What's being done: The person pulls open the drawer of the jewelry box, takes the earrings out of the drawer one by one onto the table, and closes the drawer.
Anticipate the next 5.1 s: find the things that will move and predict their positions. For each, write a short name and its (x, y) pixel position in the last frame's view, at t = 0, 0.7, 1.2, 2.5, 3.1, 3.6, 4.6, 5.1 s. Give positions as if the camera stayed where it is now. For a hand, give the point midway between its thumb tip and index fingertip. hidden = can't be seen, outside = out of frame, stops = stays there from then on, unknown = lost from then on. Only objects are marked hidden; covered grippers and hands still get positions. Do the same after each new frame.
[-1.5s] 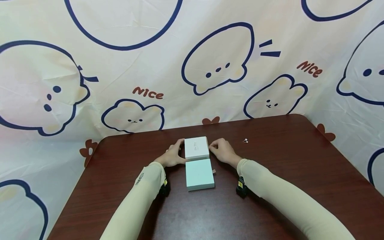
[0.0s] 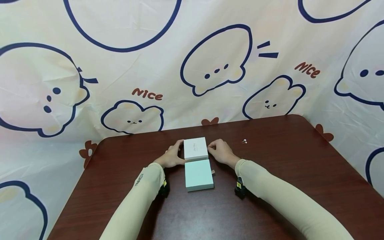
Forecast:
left hand: (183, 150) (183, 150) (183, 149) (179, 146) (176, 145) (178, 149) (182, 162) (184, 167)
right hand: (203, 149) (203, 149) (203, 148) (208, 145) (209, 148) (210, 154) (214, 166) (212, 171)

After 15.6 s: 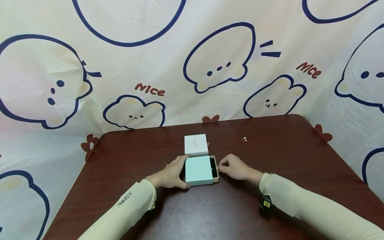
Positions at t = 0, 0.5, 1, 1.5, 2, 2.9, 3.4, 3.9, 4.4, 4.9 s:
right hand: (215, 170) (216, 170) (218, 169) (221, 169) (221, 169) (222, 169) (223, 169) stops

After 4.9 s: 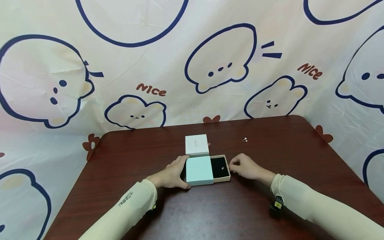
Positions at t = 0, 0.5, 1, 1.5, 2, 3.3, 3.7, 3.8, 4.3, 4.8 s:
right hand: (226, 169) (228, 169) (229, 169) (231, 168) (233, 168) (235, 168) (235, 168) (235, 168) (236, 164) (234, 159)

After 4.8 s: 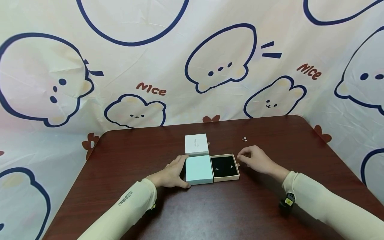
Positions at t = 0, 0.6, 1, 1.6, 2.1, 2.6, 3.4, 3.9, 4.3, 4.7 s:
right hand: (234, 158) (230, 157) (227, 159) (223, 166) (221, 166) (218, 166) (214, 167) stops

